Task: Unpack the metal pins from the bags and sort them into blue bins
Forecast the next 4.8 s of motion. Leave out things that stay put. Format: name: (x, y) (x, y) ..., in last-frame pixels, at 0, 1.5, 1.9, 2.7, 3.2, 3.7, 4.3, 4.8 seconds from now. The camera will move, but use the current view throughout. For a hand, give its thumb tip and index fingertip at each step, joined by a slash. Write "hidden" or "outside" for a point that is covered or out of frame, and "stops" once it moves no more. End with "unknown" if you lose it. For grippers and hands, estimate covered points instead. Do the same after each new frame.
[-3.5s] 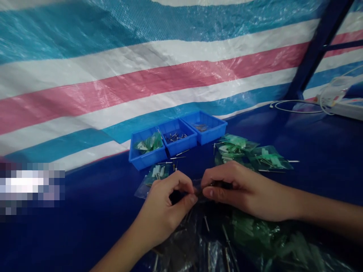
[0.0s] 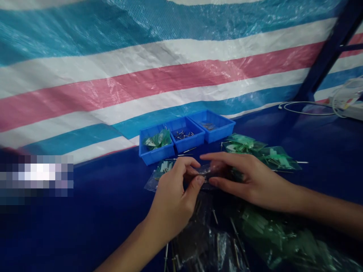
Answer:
small clear plastic bag: (204, 174) (203, 171) (202, 168) (203, 172) (202, 179) (207, 174) (215, 122) (215, 122)
left hand: (199, 176)/(200, 168) (198, 171)/(197, 184) (192, 165)/(196, 183) (197, 171)/(197, 186) (195, 170)/(192, 190) (201, 172)/(198, 191) (173, 162)/(181, 174) (167, 161)/(177, 171)
right hand: (211, 178)/(199, 169) (210, 167)/(211, 177) (214, 168)/(205, 170) (207, 185)/(213, 190) (209, 190)/(223, 198) (211, 187)/(199, 160) (213, 140)/(206, 132) (190, 158)/(188, 160)

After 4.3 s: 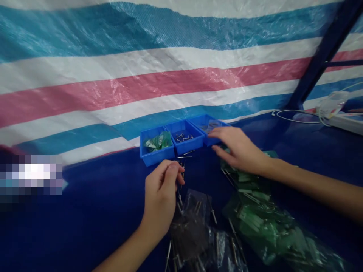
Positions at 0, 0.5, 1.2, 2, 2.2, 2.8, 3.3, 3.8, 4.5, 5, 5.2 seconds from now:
thin metal gauge rod: (185, 157) (183, 160) (200, 175) (202, 167) (203, 168) (202, 170) (203, 175) (203, 177) (206, 191) stops
left hand: (175, 163)/(183, 175) (169, 162)/(179, 172) (193, 175)/(198, 177) (193, 173)/(195, 171) (193, 173)/(194, 173) (196, 174)/(197, 176) (200, 180)/(201, 178) (200, 180)/(202, 180) (207, 189)/(207, 182) (209, 192)/(206, 186) (210, 193)/(206, 188)
right hand: (212, 143)/(205, 135) (189, 160)/(187, 162) (206, 177)/(200, 180) (210, 167)/(204, 169) (209, 167)/(204, 170) (208, 169)/(205, 173) (206, 176)/(202, 178) (207, 178)/(201, 179) (210, 189)/(214, 196) (209, 194)/(216, 198) (208, 197)/(220, 199)

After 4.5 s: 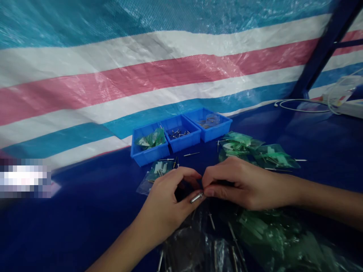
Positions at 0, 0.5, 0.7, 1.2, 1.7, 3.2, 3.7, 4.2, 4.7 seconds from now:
thin metal gauge rod: (200, 196) (200, 199) (199, 199) (198, 180) (198, 182) (197, 174) (199, 179) (199, 183) (203, 176)
left hand: (203, 191)/(202, 183) (205, 195)/(201, 188) (206, 196)/(202, 190) (198, 181)/(201, 190) (196, 189)/(199, 194) (190, 174)/(193, 182) (197, 179)/(198, 191) (197, 181)/(197, 196) (196, 181)/(196, 187)
right hand: (205, 192)/(210, 200) (204, 198)/(213, 202) (203, 202)/(217, 203) (199, 191)/(214, 203) (199, 199)/(209, 196) (200, 175)/(202, 183) (201, 182)/(201, 187) (201, 184)/(215, 194) (201, 180)/(201, 184)

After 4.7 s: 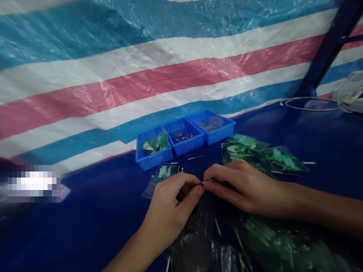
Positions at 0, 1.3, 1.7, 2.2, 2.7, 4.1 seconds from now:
small clear bag of metal pins: hidden hidden (168, 226) (168, 226) (161, 208) (206, 182)
thin metal gauge rod: (208, 181) (202, 182) (200, 161) hidden hidden hidden
left hand: (201, 187)/(201, 192) (194, 177)/(194, 202) (186, 167)/(188, 176) (181, 129)/(181, 132) (158, 194)/(167, 184) (201, 176)/(201, 182)
right hand: (206, 186)/(206, 189) (205, 181)/(216, 191) (208, 164)/(212, 180) (205, 169)/(222, 182) (206, 182)/(218, 192) (204, 181)/(210, 185)

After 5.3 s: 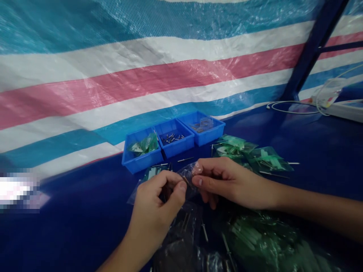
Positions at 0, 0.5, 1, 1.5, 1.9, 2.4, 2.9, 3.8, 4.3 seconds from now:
small clear bag of metal pins: (189, 180) (187, 177) (188, 180) (188, 178) (189, 186) (187, 188) (191, 183) (195, 183) (194, 187)
left hand: (184, 183)/(186, 193) (184, 181)/(185, 187) (185, 179)/(186, 179) (190, 184)/(189, 178) (184, 176)/(188, 184) (186, 177)/(189, 185) (191, 183)/(188, 176) (198, 190)/(193, 196) (189, 180)/(191, 173)
right hand: (188, 185)/(199, 190) (190, 186)/(190, 190) (189, 188)/(193, 192) (188, 184)/(196, 191) (192, 202)/(193, 197) (191, 194)/(193, 198) (191, 195)/(197, 201) (188, 186)/(194, 189) (190, 190)/(206, 194)

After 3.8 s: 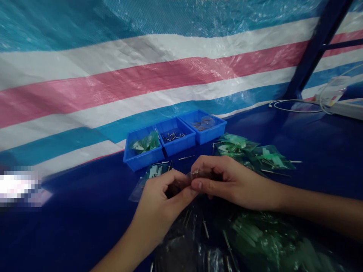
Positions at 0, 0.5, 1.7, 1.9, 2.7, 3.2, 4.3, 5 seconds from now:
small clear bag of metal pins: (196, 180) (195, 183) (192, 182) (191, 174) (186, 164) (180, 169) (189, 166) (188, 171)
left hand: (199, 187)/(194, 193) (190, 177)/(192, 170) (196, 182)/(198, 190) (188, 176)/(192, 185) (187, 177)/(190, 162) (187, 174)/(190, 168) (187, 177)/(184, 155) (181, 174)/(189, 169)
right hand: (190, 182)/(195, 186) (191, 187)/(207, 190) (191, 182)/(190, 182) (189, 187)/(199, 188) (196, 173)/(182, 150) (193, 167)/(185, 168) (189, 157)/(199, 171) (188, 154)/(183, 163)

